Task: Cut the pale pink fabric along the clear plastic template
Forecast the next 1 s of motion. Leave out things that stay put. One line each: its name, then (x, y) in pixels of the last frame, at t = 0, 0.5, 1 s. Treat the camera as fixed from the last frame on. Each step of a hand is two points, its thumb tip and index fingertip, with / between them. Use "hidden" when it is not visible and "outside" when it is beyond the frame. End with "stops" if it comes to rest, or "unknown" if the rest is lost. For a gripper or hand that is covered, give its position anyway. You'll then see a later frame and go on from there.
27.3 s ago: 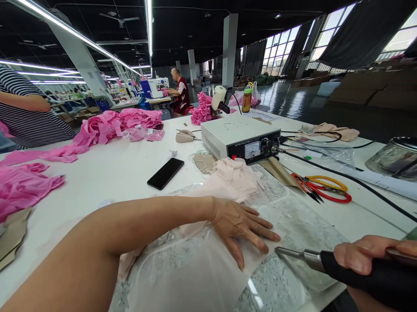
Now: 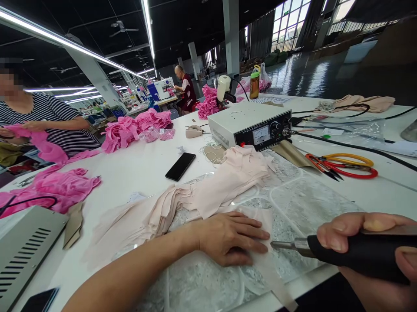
black-handled hot knife cutter: hidden (359, 257) (345, 249)
left hand: (254, 266)/(264, 252) (251, 245)/(263, 240) (253, 257)/(259, 245)

